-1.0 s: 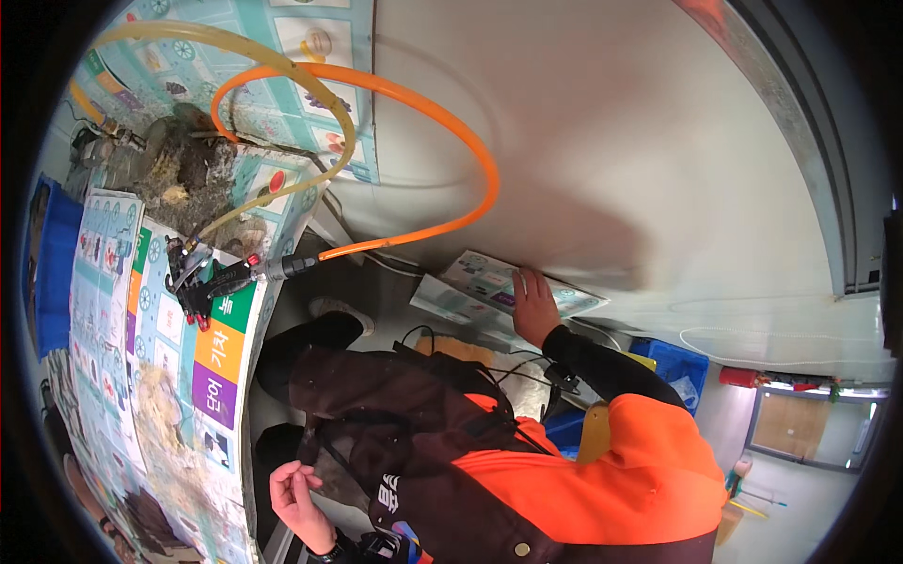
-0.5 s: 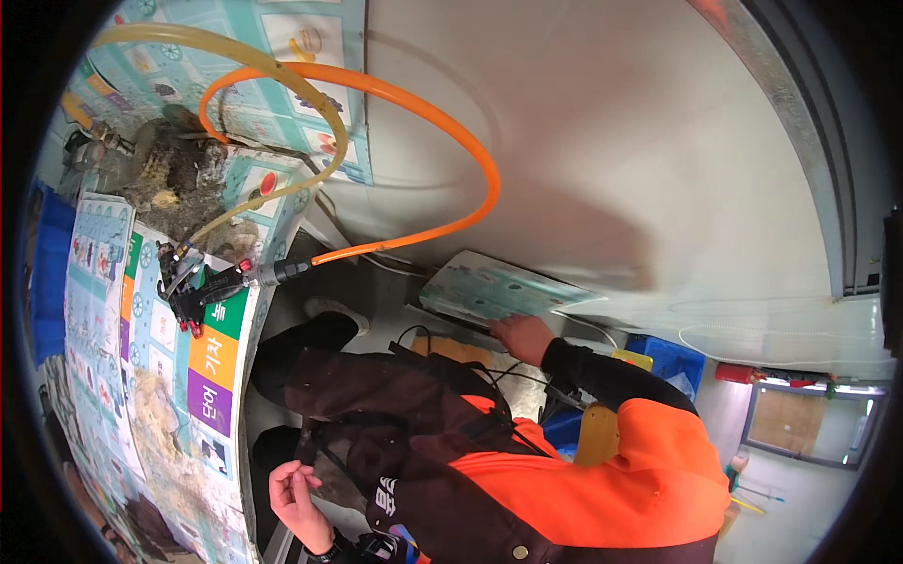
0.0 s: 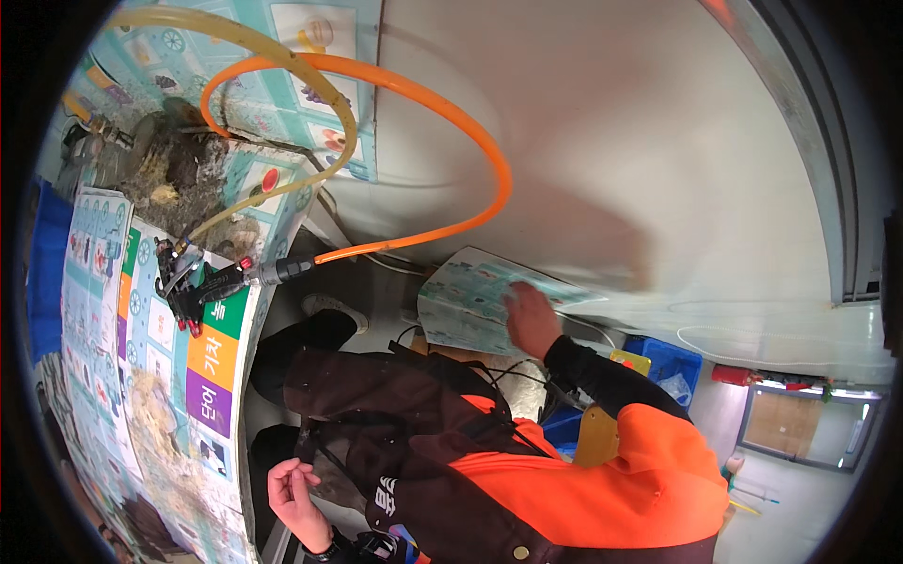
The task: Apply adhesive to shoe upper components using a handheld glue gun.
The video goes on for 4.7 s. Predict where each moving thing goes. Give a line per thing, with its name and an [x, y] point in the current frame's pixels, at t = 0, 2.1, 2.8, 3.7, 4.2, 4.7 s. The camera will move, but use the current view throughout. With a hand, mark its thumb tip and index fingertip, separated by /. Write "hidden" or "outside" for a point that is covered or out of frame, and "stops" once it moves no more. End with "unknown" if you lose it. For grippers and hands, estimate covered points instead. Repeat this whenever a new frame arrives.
teal printed poster sheet: [487, 306] [129, 403] hidden [85, 467] [85, 452] hidden
right hand: [516, 322]/[509, 303] [163, 42]/[162, 14] unknown

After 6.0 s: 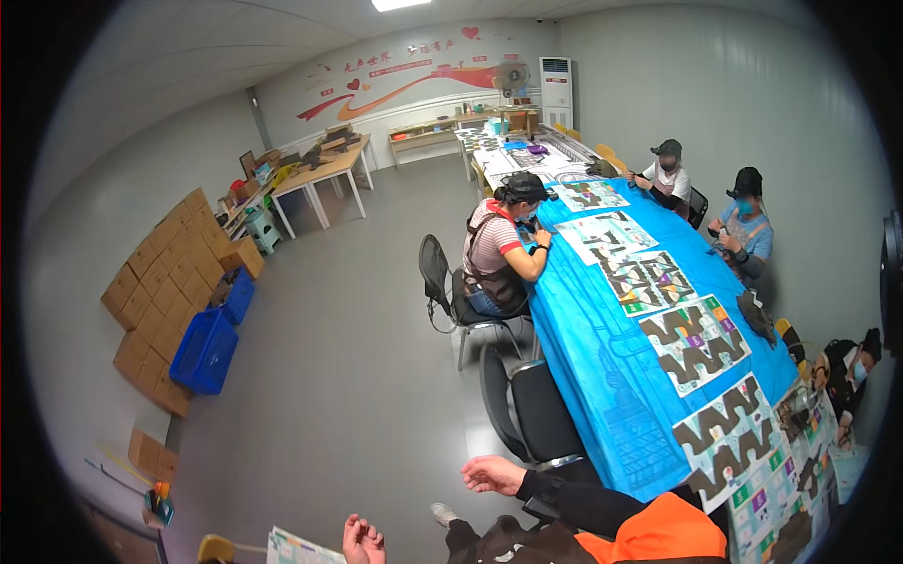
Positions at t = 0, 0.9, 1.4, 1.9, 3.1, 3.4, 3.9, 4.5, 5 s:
left hand: [357, 522]/[354, 514] [285, 349]/[287, 348] [258, 353]/[260, 350] [233, 411]/[232, 410] outside outside outside outside outside
right hand: [468, 469]/[463, 468] [376, 308]/[373, 309] [348, 287]/[347, 287] [249, 330]/[249, 329] [159, 562]/outside unknown

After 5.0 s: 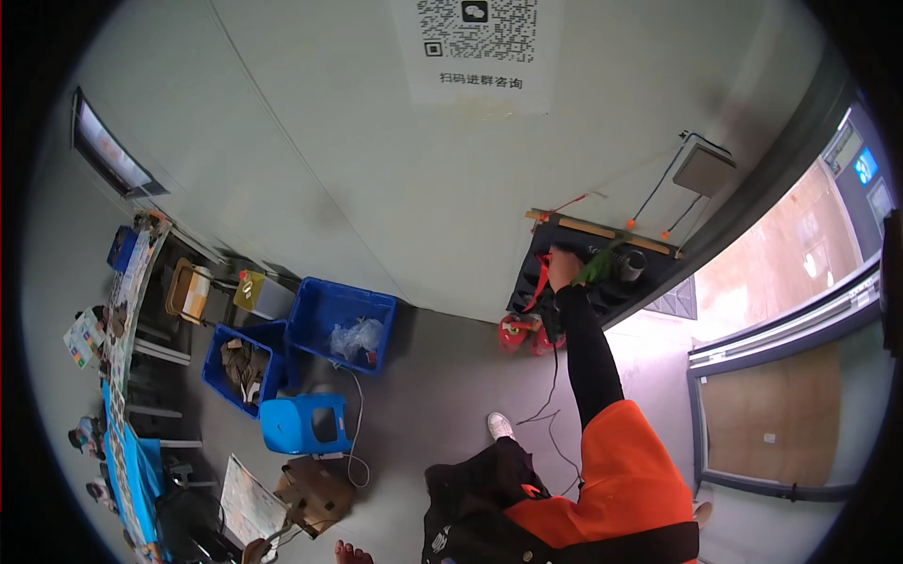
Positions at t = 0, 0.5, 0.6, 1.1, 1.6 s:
scissors with red ribbon: [545, 268] [357, 501] outside outside outside
left hand: [341, 553]/[340, 541] outside outside outside outside
right hand: [546, 257]/[549, 254] [415, 468]/[405, 468] [387, 536]/[373, 540] outside outside

